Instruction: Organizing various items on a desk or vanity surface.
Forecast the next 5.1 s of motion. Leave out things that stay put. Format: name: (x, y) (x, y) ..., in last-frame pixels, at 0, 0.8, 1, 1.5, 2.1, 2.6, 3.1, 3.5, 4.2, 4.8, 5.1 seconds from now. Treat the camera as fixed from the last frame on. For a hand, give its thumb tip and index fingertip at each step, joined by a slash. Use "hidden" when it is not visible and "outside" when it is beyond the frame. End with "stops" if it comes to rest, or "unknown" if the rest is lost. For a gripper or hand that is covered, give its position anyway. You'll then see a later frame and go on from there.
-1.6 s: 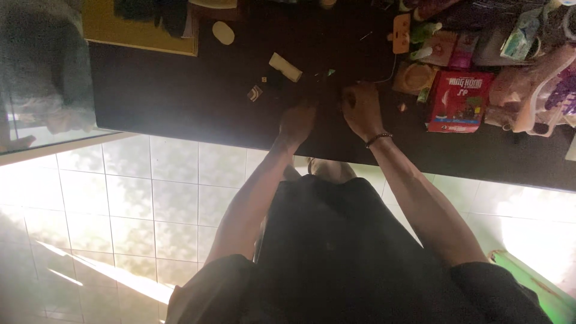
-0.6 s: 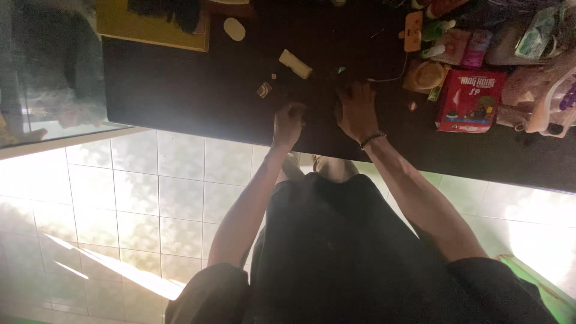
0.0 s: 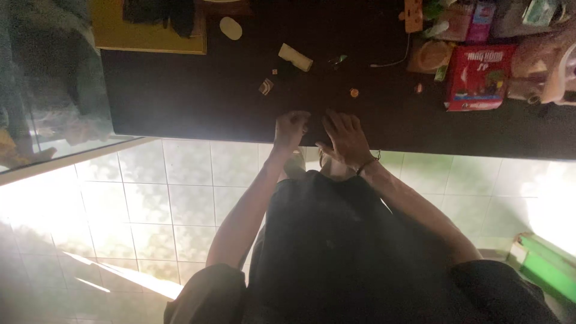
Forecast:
left hand: (303, 117)/(310, 115) (298, 142)/(303, 139) (298, 149)/(305, 144) (300, 138)/(300, 133) (281, 109)/(269, 95) (262, 60)/(251, 57) outside outside outside (180, 33)/(168, 45) outside
right hand: (319, 144)/(327, 118) (317, 151)/(318, 142) (320, 151)/(320, 142) (313, 132)/(312, 128) (284, 108)/(283, 107) (292, 57)/(291, 58) outside outside outside outside outside

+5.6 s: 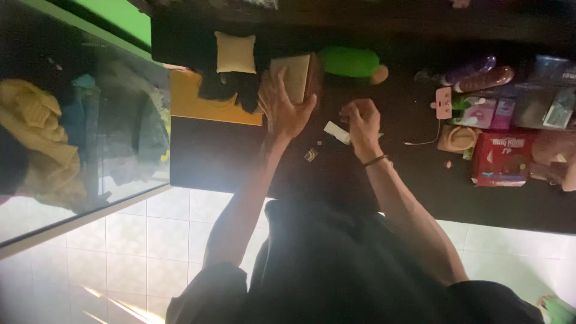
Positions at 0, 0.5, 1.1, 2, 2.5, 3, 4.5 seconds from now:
box with cream hinged lid: (295, 79) (328, 129) (334, 150) (261, 154) (270, 146) stops
small white tube: (337, 132) (337, 132) (337, 132) (337, 132) (337, 132) (337, 132) (274, 143)
left hand: (313, 96)/(280, 65) (339, 168)/(313, 110) (319, 142)/(319, 127) (244, 151)/(237, 162) (235, 149)/(230, 145) (340, 152)/(339, 148) (264, 152)/(260, 155)
right hand: (351, 103)/(349, 105) (350, 116)/(334, 112) (351, 126)/(337, 131) (283, 146)/(288, 148) (295, 146)/(291, 143) (387, 142)/(387, 134) (341, 139)/(336, 126)

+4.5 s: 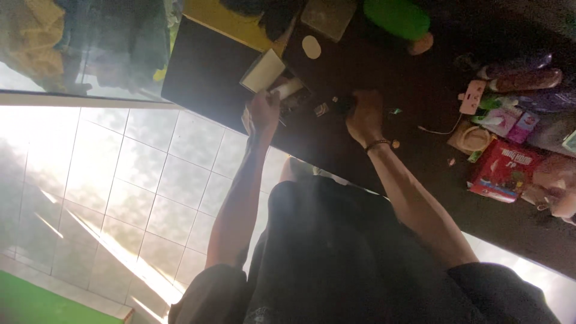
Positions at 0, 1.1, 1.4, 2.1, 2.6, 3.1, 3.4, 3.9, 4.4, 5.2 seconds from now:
small white tube: (287, 89) (292, 99) stops
left hand: (276, 91)/(270, 95) (321, 131)/(323, 124) (319, 135)/(318, 131) (296, 104)/(294, 86) (361, 131)/(363, 121) (379, 126)/(382, 118) (379, 124)/(379, 120) (366, 121)/(361, 125) (298, 104)/(294, 95) (387, 132)/(391, 119)
right hand: (355, 108)/(355, 93) (308, 106)/(314, 100) (332, 108)/(332, 106) (398, 118)/(397, 119) (403, 128)/(409, 117) (399, 126)/(406, 113) (398, 128)/(402, 122) (400, 115)/(399, 108) (316, 97)/(320, 100) (406, 128)/(411, 120)

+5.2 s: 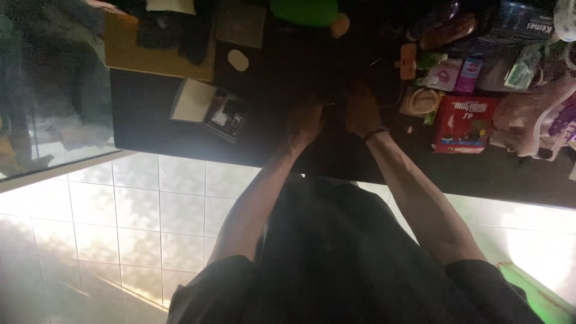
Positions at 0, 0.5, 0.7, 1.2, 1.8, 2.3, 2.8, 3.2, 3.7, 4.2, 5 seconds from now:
small orange trinket: hidden hidden hidden hidden hidden hidden hidden (345, 122) (303, 116) (250, 108) hidden
left hand: (323, 112)/(322, 99) (315, 109)/(313, 98) (313, 110)/(314, 101) (289, 94)/(289, 92) (213, 103)/(214, 100) (231, 100)/(228, 96) (321, 117)/(318, 110) (342, 124)/(341, 118) (331, 118)/(333, 116) (238, 126)/(236, 119) (297, 127)/(298, 112)
right hand: (339, 102)/(343, 93) (337, 106)/(339, 97) (332, 111)/(336, 101) (292, 100)/(299, 98) (236, 101)/(241, 105) (315, 91)/(318, 103) (342, 120)/(347, 117) (347, 121)/(348, 122) (344, 124)/(343, 120) (252, 106)/(256, 103) (329, 118)/(328, 113)

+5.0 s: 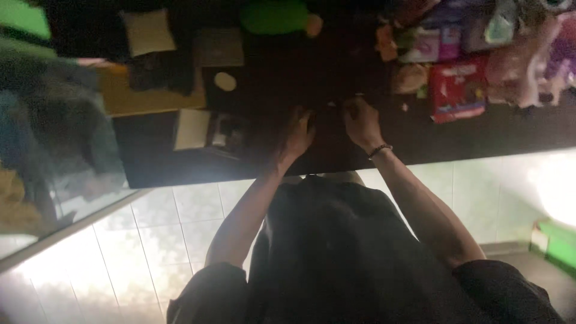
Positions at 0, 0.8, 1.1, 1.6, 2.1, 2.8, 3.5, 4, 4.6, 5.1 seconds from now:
left hand: (314, 126)/(311, 112) (330, 123)/(334, 111) (329, 120)/(330, 114) (337, 124)/(336, 124) (326, 125)/(325, 126) (325, 128)/(324, 129) (228, 137)/(225, 133) (232, 130)/(227, 127) (322, 66)/(328, 51) (329, 71)/(334, 62)
right hand: (344, 110)/(343, 105) (358, 121)/(360, 117) (350, 120)/(353, 116) (340, 133)/(346, 125) (359, 119)/(360, 116) (352, 120)/(357, 114) (244, 131)/(246, 120) (264, 113)/(258, 111) (375, 60)/(379, 64) (380, 52)/(386, 54)

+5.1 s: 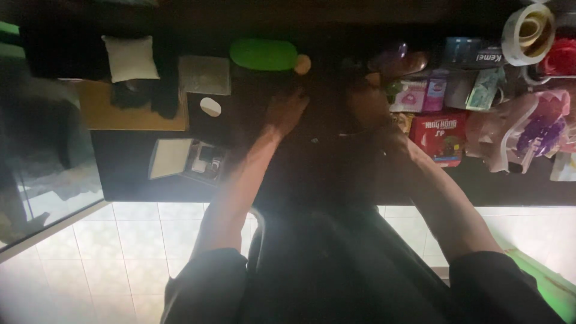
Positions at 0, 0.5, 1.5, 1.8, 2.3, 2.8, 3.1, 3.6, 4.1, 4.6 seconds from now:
left hand: (299, 106)/(305, 97) (304, 99)/(305, 93) (245, 144)/(249, 141) (221, 158)/(223, 158) (203, 145)/(201, 148) (277, 129)/(272, 119) (297, 123)/(294, 112) (301, 127)/(295, 113) (304, 122)/(302, 118) (300, 128)/(300, 119)
right hand: (350, 95)/(355, 97) (342, 97)/(347, 95) (246, 152)/(249, 144) (216, 170)/(223, 169) (253, 151)/(256, 141) (330, 120)/(331, 115) (329, 123)/(330, 113) (327, 118)/(331, 113) (326, 122)/(329, 121) (330, 120)/(333, 114)

